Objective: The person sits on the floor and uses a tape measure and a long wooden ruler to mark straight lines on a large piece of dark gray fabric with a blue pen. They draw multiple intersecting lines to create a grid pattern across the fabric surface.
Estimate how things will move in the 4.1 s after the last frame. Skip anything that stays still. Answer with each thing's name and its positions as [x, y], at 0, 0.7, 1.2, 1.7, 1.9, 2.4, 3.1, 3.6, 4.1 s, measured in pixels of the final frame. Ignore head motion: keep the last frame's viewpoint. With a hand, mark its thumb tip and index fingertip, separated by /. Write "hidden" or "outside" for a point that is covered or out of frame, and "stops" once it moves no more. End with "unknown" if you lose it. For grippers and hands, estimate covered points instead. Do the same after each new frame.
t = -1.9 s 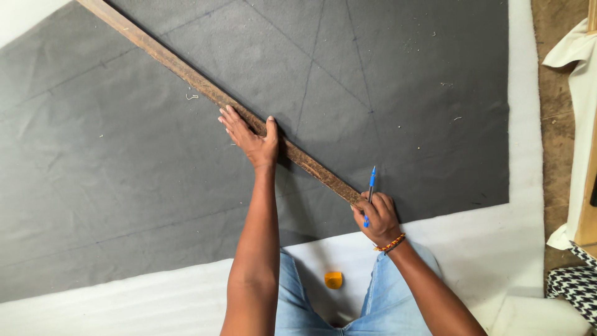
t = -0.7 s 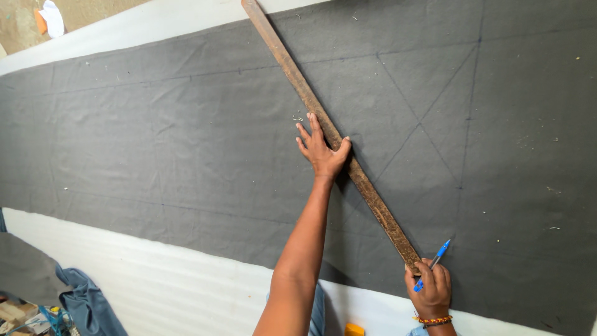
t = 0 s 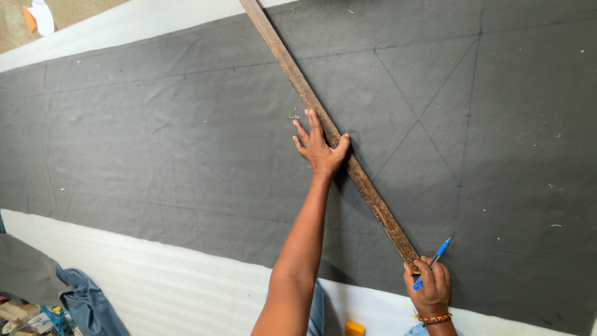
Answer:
blue pen: [433, 262] [434, 265] [434, 265] [435, 265] [441, 267] [349, 98] [343, 112] [436, 266] [385, 171]
left hand: [349, 134]/[309, 105] [351, 135]/[311, 106] [353, 135]/[310, 105] [353, 137]/[311, 106] [352, 150]/[313, 107] [351, 160]/[318, 109] stops
right hand: [406, 266]/[417, 259] [407, 266]/[418, 260] [409, 268]/[419, 263] [409, 269]/[420, 262] [416, 272]/[425, 259] [347, 102]/[347, 92] [342, 116]/[339, 108] [433, 269]/[430, 258] [382, 170]/[380, 164]

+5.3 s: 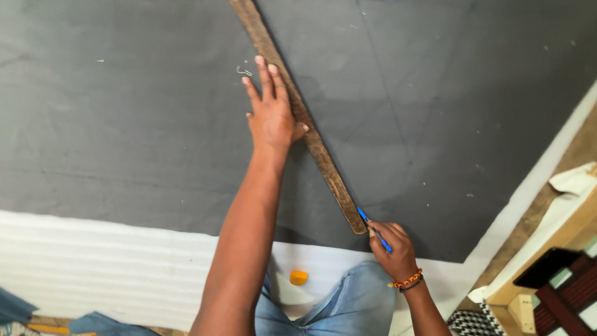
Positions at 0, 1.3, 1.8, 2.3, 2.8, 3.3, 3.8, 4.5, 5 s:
long wooden ruler: [291, 95] [372, 166] [394, 171] [391, 170] [380, 169] [391, 169] [392, 169] [367, 166] [360, 167]
blue pen: [375, 231] [541, 178] [516, 195] [528, 198] [544, 202] [529, 203] [516, 203] [547, 215] [454, 181]
left hand: [307, 133]/[270, 65] [360, 175]/[369, 157] [273, 164]/[280, 147] [272, 166]/[280, 145] [275, 160]/[279, 147] [275, 158]/[280, 145] [279, 161]/[278, 142] [389, 198]/[390, 173] [388, 199]/[388, 175]
right hand: [373, 233]/[372, 222] [512, 190]/[521, 176] [504, 199]/[533, 181] unknown

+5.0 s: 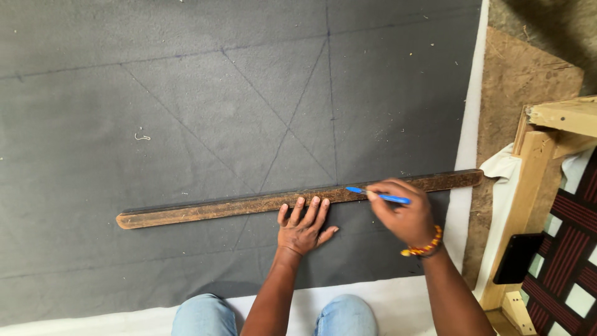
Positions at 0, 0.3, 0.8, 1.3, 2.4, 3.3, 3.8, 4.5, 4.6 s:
long wooden ruler: [300, 199] [298, 200] [293, 201] [294, 200] [306, 196] [308, 195] [283, 235] outside outside
blue pen: [378, 195] [361, 188] [469, 176] [394, 184] [399, 240] [399, 242] [394, 247] outside outside
left hand: [338, 225]/[328, 201] [336, 225]/[327, 201] [335, 227]/[326, 202] [335, 225]/[326, 200] [336, 221]/[329, 197] [314, 212]/[313, 193] [273, 242]/[281, 225] outside outside
right hand: [374, 194]/[373, 189] [354, 187]/[355, 184] [462, 172]/[463, 168] [391, 187]/[389, 183] [379, 238]/[390, 232] [380, 236]/[391, 228] [378, 239]/[390, 229] outside outside

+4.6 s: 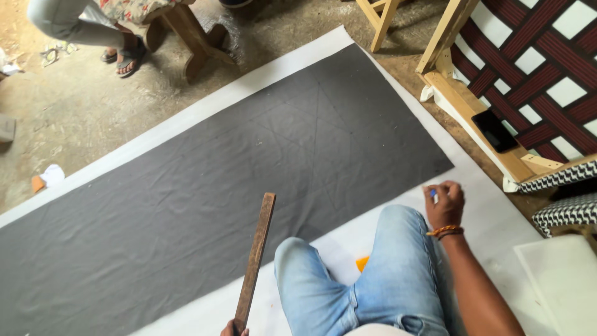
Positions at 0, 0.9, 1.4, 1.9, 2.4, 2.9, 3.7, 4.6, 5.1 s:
long wooden ruler: [248, 289] [265, 314] [231, 282] [200, 223] [240, 176] [258, 168] [254, 166] [253, 166] [258, 168]
blue pen: [434, 194] [397, 255] [372, 272] [308, 239] [320, 218] [327, 211] stops
left hand: [246, 311]/[233, 298] [248, 321]/[242, 306] [229, 282]/[229, 268] [217, 213]/[203, 218] [252, 168]/[225, 173] [270, 164]/[246, 165] [271, 171]/[249, 172] [271, 172]/[248, 173] [271, 165]/[247, 167]
right hand: [423, 187]/[430, 187] [373, 279]/[365, 243] [365, 283]/[353, 262] [307, 240]/[300, 221] [314, 224]/[312, 202] [322, 216]/[323, 200] stops

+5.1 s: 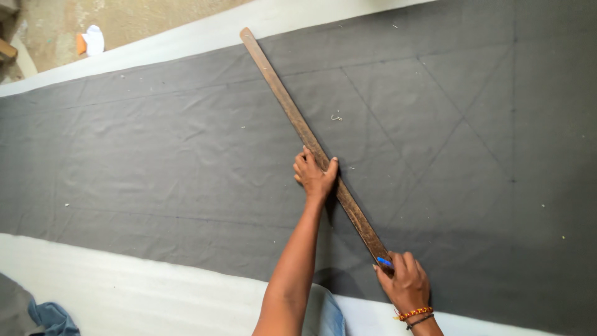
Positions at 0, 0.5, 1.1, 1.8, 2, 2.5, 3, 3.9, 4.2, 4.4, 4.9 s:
blue pen: [386, 262] [387, 263] [386, 266] [334, 105] [299, 82] [299, 90] [398, 252] [295, 85] [350, 172] [399, 252] [302, 89]
left hand: [338, 156]/[303, 141] [338, 156]/[303, 140] [336, 186]/[308, 147] [342, 185]/[315, 144] stops
right hand: [376, 267]/[390, 256] [378, 268]/[391, 256] [377, 272]/[391, 259] [326, 104]/[325, 97] [292, 80]/[293, 76] [293, 90]/[293, 88] [392, 251]/[390, 243] [289, 83]/[289, 81] [344, 173]/[343, 167] [390, 249]/[389, 240] [295, 89]/[295, 81]

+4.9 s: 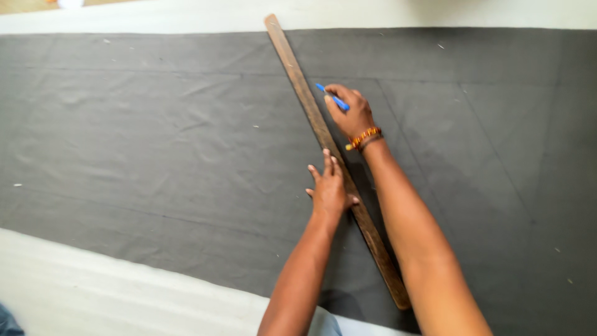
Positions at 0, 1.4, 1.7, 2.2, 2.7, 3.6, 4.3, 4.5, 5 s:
long wooden ruler: [336, 161] [320, 162] [276, 169] [268, 151] [274, 166] [279, 171] [275, 157] stops
blue pen: [333, 97] [390, 283] [335, 264] [332, 259] [337, 272] [345, 274] [341, 267] stops
left hand: [359, 203]/[333, 157] [347, 190]/[317, 158] [295, 179]/[265, 147] [295, 174]/[263, 141] [293, 179]/[264, 148] [298, 181]/[267, 150] [299, 176]/[268, 144] stops
right hand: [326, 96]/[327, 87] [368, 288]/[377, 273] [318, 274]/[325, 258] [311, 275]/[320, 254] [318, 294]/[324, 278] [322, 291]/[329, 279] [325, 288]/[331, 273] stops

